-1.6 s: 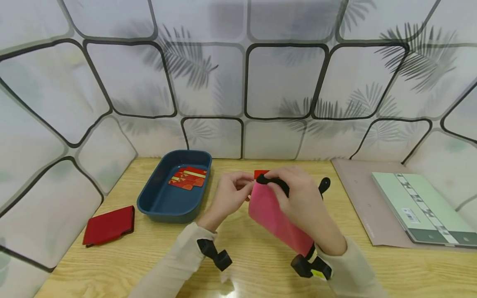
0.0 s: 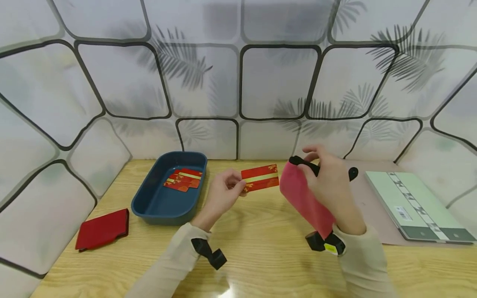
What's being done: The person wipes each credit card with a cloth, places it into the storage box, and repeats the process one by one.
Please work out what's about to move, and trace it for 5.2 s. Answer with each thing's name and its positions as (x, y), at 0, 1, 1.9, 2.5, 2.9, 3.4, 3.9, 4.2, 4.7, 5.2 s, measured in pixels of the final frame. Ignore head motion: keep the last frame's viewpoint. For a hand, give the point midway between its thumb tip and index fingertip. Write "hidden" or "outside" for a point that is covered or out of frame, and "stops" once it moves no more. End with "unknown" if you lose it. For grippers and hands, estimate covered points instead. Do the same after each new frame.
pink cloth with black trim: (306, 197) (277, 217) (281, 211) (305, 204) (304, 211) (281, 219) (277, 215) (283, 211) (297, 205) (299, 205)
red credit card with gold stripe: (260, 178) (254, 180) (254, 184) (261, 178) (261, 176) (259, 181) (256, 182) (255, 186) (257, 179) (225, 165)
left hand: (246, 183) (252, 185) (251, 186) (246, 182) (245, 180) (252, 185) (253, 188) (248, 187) (240, 182) (208, 165)
right hand: (302, 157) (259, 184) (269, 177) (294, 168) (287, 181) (267, 193) (264, 184) (272, 180) (290, 171) (291, 171)

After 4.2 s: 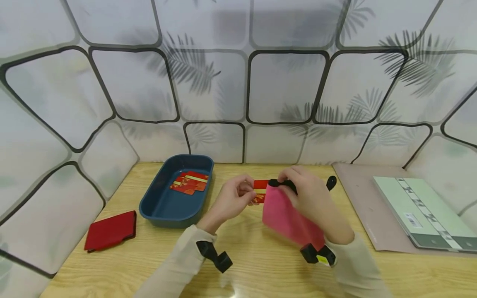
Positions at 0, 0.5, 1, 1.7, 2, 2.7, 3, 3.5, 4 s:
pink cloth with black trim: (291, 216) (305, 210) (307, 210) (302, 212) (300, 214) (295, 218) (296, 221) (293, 216) (291, 215)
red credit card with gold stripe: (262, 190) (264, 184) (233, 169) (195, 170) (192, 174) (194, 181) stops
left hand: (255, 191) (247, 186) (216, 169) (182, 165) (179, 169) (182, 172) (182, 172) (186, 169) (193, 168)
right hand: (280, 184) (298, 175) (298, 175) (291, 179) (289, 180) (282, 186) (280, 188) (274, 186) (274, 190)

